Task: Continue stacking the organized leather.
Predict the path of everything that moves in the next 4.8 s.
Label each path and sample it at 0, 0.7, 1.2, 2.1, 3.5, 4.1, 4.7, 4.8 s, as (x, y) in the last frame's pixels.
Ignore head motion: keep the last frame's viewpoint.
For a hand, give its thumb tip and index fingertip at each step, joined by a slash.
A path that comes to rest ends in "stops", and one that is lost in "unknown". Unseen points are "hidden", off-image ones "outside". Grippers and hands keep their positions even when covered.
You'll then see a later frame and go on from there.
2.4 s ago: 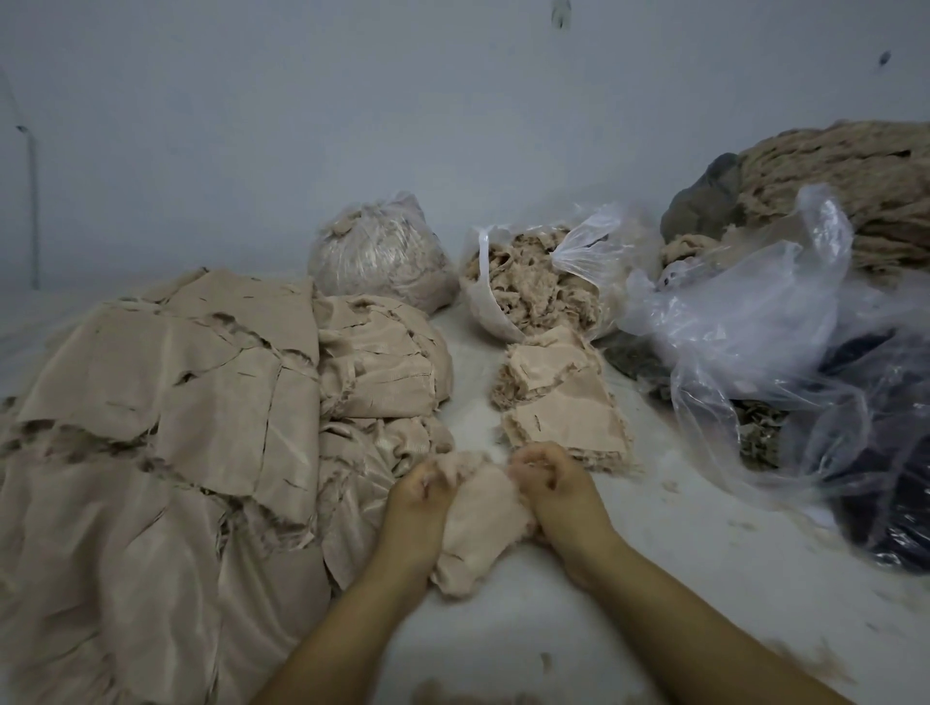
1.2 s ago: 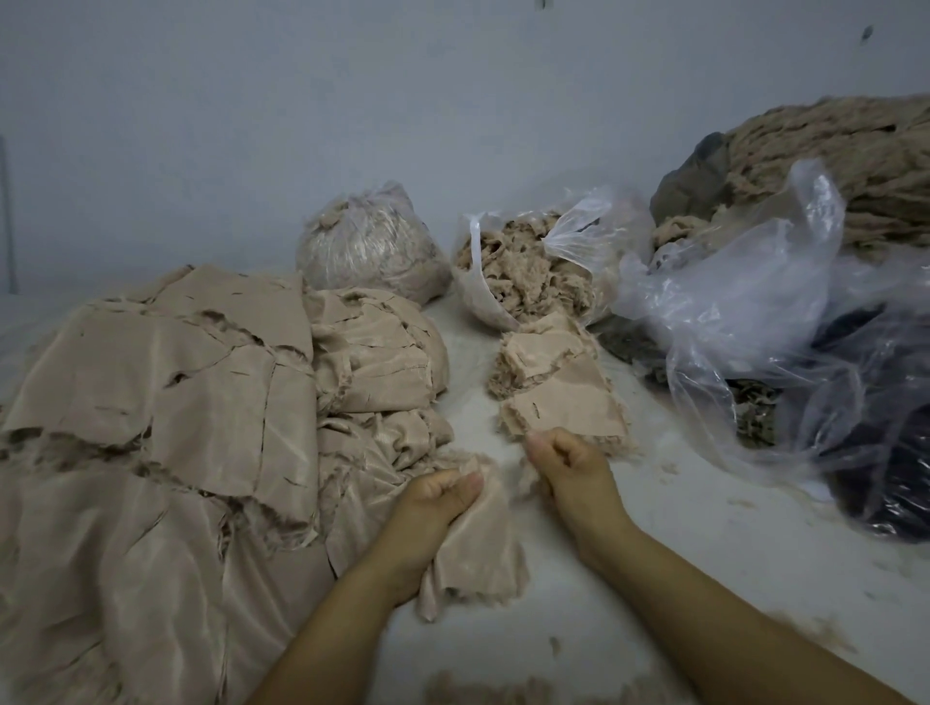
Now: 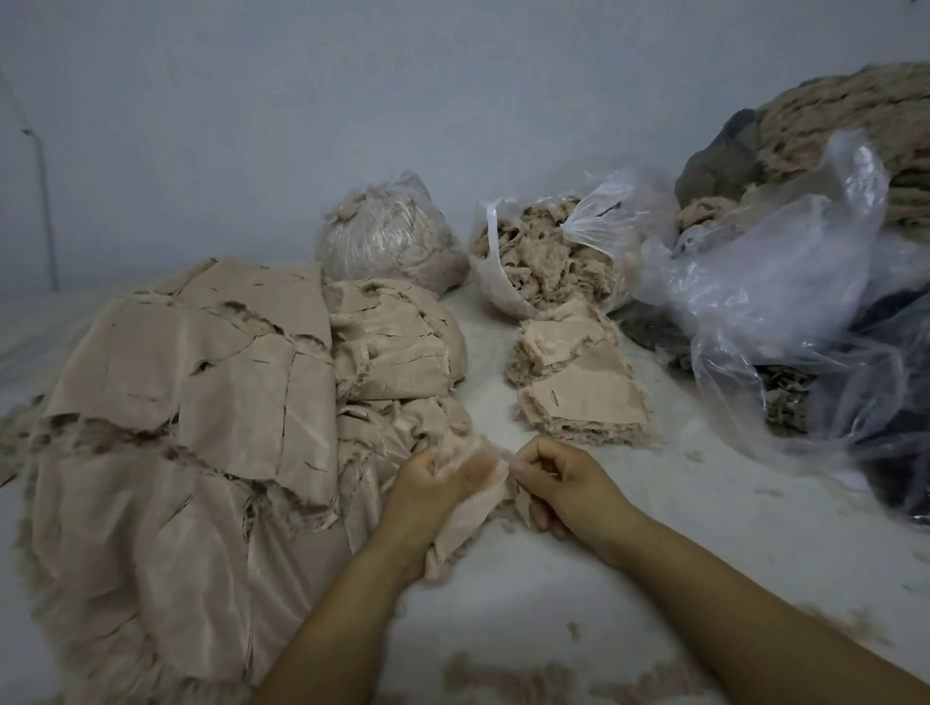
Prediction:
small beige leather piece: (472, 501) (488, 510) (502, 487) (537, 474) (564, 398) (577, 397) stops
left hand: (490, 447)/(493, 456) (513, 475)/(511, 463) (489, 432)/(491, 458) (499, 429)/(500, 452) (500, 450)/(497, 452) (443, 473)/(464, 451) (445, 482)/(450, 484) (432, 479)/(445, 476)
right hand: (509, 464)/(518, 481) (482, 434)/(490, 450) (516, 428)/(529, 425) (570, 413)/(569, 438) (595, 361)/(605, 365) (470, 485)/(487, 502) (501, 479)/(517, 494) (445, 517)/(476, 522)

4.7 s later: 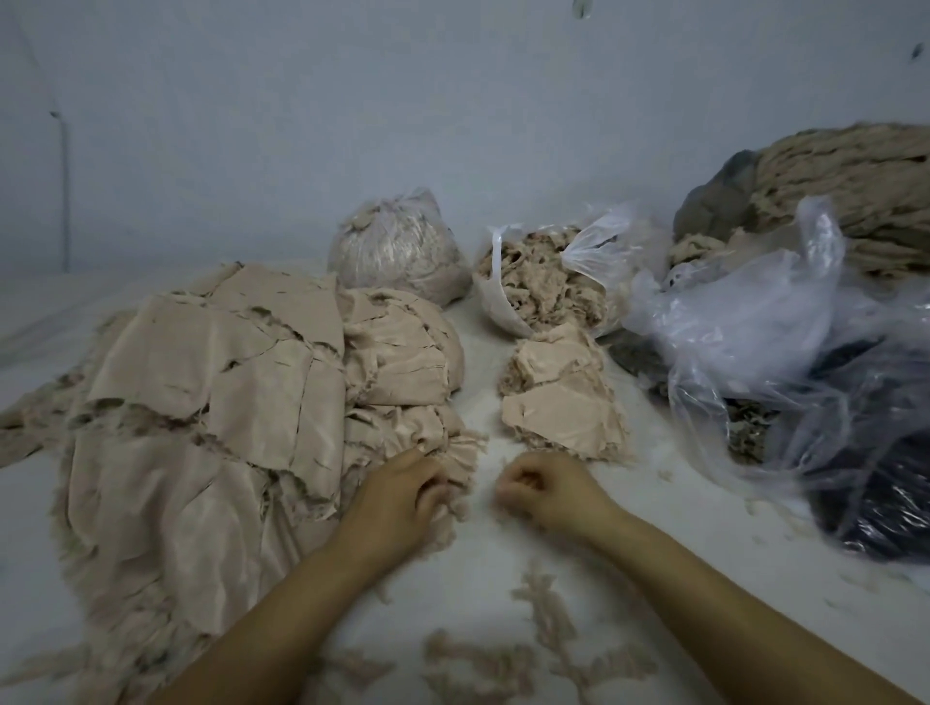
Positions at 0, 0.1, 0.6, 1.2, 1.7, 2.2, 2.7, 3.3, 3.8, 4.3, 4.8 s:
small beige leather piece: (439, 520) (429, 525) (446, 523) (500, 525) (461, 513) (501, 523) (516, 505) (509, 453) (515, 487) (519, 457) (552, 420)
left hand: (438, 484)/(442, 486) (426, 481)/(438, 479) (430, 483)/(437, 480) (471, 458)/(478, 439) (464, 445)/(472, 461) (492, 424)/(493, 454) (507, 435)/(504, 456) (486, 387)/(504, 409) (513, 420)/(518, 435) (491, 405)/(498, 429) (484, 425)/(492, 405)
right hand: (488, 485)/(501, 499) (435, 515)/(462, 522) (482, 511)/(506, 523) (553, 500)/(550, 498) (522, 496)/(514, 508) (493, 453)/(503, 477) (514, 434)/(522, 477) (515, 432)/(484, 445) (517, 431)/(511, 452) (535, 414)/(528, 417) (590, 391)/(603, 387)

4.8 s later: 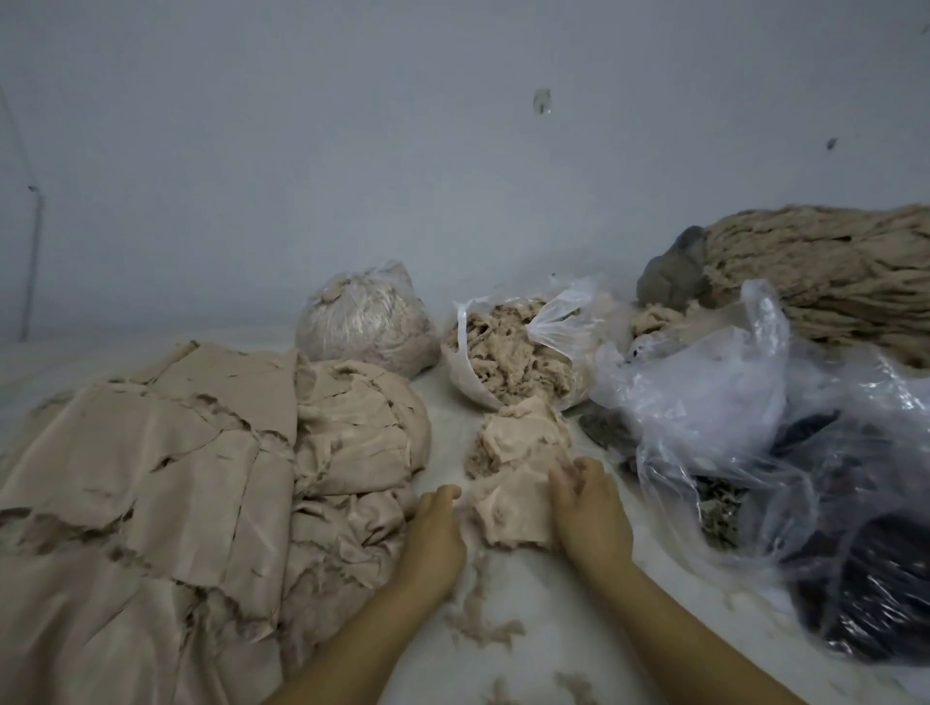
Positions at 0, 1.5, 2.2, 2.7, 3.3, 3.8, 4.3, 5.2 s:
small beige leather piece: hidden (385, 536) (388, 551) (403, 532) (457, 581) (477, 555) (481, 600) (491, 567)
large pre-cut beige leather sheet: (145, 523) (177, 555) (204, 562) (201, 560) (202, 561) (208, 555) (213, 545) (207, 557)
left hand: (448, 512)/(456, 488) (369, 538)/(368, 555) (356, 526)/(381, 503) (358, 527)/(376, 492) (410, 537)/(427, 490) (417, 534)/(432, 510) (469, 556)/(470, 571) (528, 558)/(502, 518)
right hand: (557, 471)/(570, 465) (396, 457)/(381, 461) (420, 563)/(373, 562) (454, 514)/(439, 525) (483, 534)/(510, 560) (487, 537)/(489, 545) (464, 553)/(461, 565) (502, 514)/(498, 522)

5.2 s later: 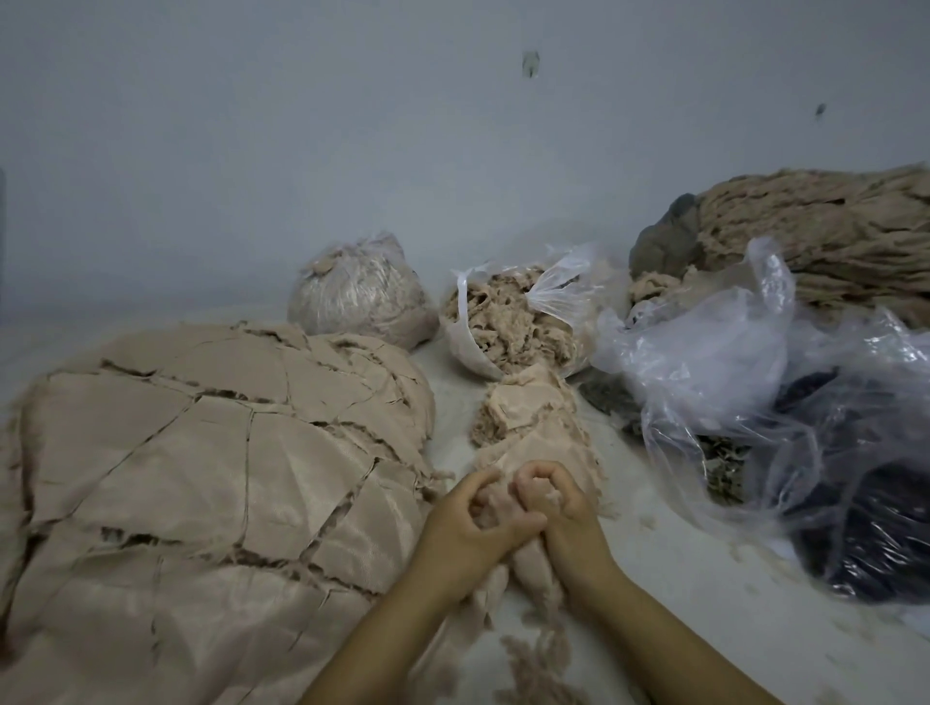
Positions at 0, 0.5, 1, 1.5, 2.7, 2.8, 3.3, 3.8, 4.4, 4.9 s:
small beige leather piece: (509, 526) (497, 505) (489, 485) (452, 486) (526, 464) (523, 464) (543, 456) stops
small beige leather piece: hidden hidden hidden hidden hidden hidden (428, 650) (445, 639) (454, 623) (446, 609)
left hand: (544, 517)/(515, 481) (473, 468)/(492, 481) (491, 471)/(515, 494) (449, 472)/(462, 480) (499, 445)/(509, 460) (494, 444)/(503, 454) (473, 548)/(478, 540) (510, 567)/(480, 535) (472, 498)/(466, 512) (478, 538)/(466, 553)
right hand: (515, 476)/(512, 485) (506, 492)/(510, 506) (509, 479)/(508, 515) (512, 503)/(530, 568) (530, 452)/(521, 435) (526, 456)/(523, 439) (482, 493)/(518, 532) (527, 484)/(539, 503) (515, 485)/(513, 496) (474, 547)/(484, 552)

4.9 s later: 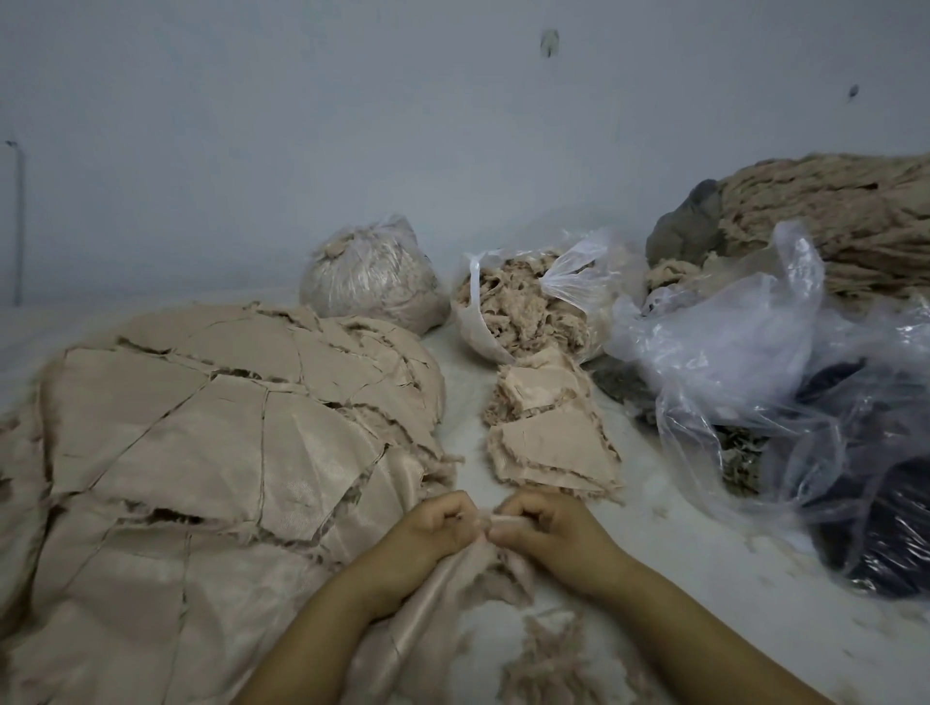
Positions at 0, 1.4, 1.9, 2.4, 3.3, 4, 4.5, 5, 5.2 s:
small beige leather piece: (453, 589) (519, 563) (536, 565) (540, 541) (571, 453) (562, 439) (552, 431) (550, 440) (561, 435)
small beige leather piece: hidden hidden hidden hidden hidden hidden hidden (397, 611) (391, 631)
large pre-cut beige leather sheet: (247, 509) (260, 498) (263, 499) (254, 488) (254, 488) (254, 488) (254, 488) (253, 483) (249, 498)
left hand: (487, 520)/(475, 535) (494, 456)/(485, 481) (540, 480)/(526, 488) (459, 452)/(467, 465) (465, 458)/(472, 482) (520, 414)/(523, 447) (484, 408)/(483, 431) (470, 531)/(481, 522) (426, 601)/(450, 555)
right hand: (483, 529)/(493, 534) (496, 485)/(504, 502) (520, 461)/(500, 493) (517, 466)/(525, 496) (609, 434)/(596, 438) (603, 407)/(595, 408) (592, 404)/(583, 414) (561, 449)/(563, 444) (488, 549)/(491, 540)

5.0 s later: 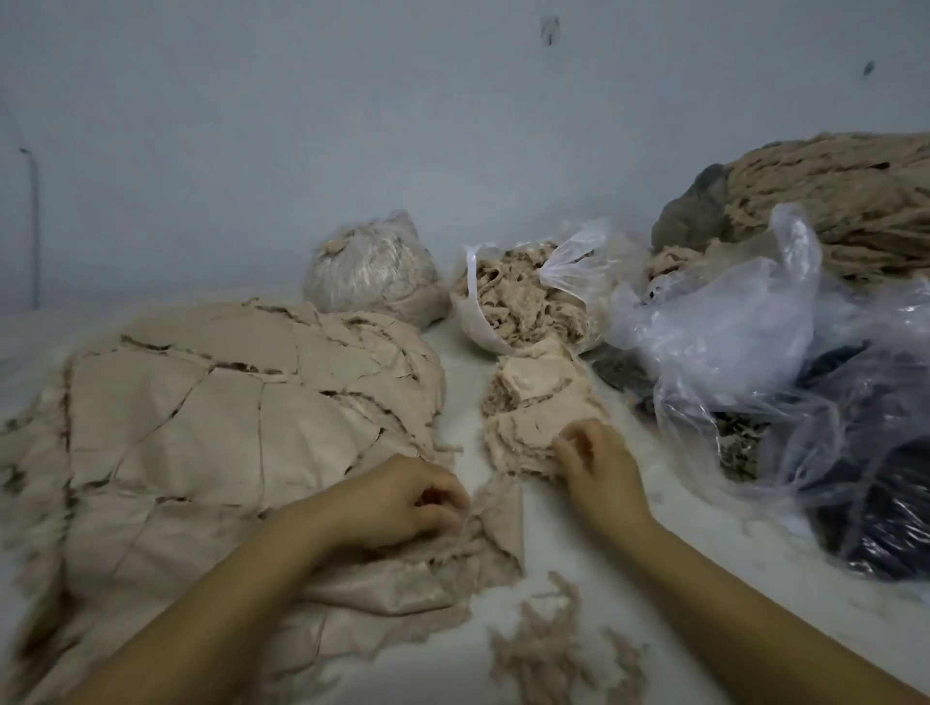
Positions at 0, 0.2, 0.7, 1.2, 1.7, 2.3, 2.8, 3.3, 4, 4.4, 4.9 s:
small beige leather piece: (392, 596) (387, 615) (450, 532) (477, 542) (551, 510) (485, 477) (544, 449) (540, 429) (538, 459) (548, 433) (555, 426)
large pre-cut beige leather sheet: (247, 472) (245, 487) (256, 471) (265, 470) (250, 473) (260, 459) (260, 459) (260, 459) (260, 459) (260, 459) (276, 446)
left hand: (464, 518)/(475, 509) (421, 586)/(446, 542) (459, 454)/(446, 465) (451, 430)/(445, 456) (444, 472)/(440, 500) (485, 410)/(486, 428) (503, 416)/(510, 415) (508, 391)/(499, 381) (554, 414)/(551, 417) (488, 430)/(489, 422) (435, 472)/(434, 486)
right hand: (556, 437)/(559, 433) (483, 536)/(487, 527) (463, 496)/(490, 517) (479, 473)/(502, 500) (551, 443)/(550, 465) (588, 427)/(565, 478) (569, 419)/(558, 426) (541, 381)/(536, 387) (543, 417)/(548, 422) (569, 391)/(574, 391) (417, 498)/(430, 523)

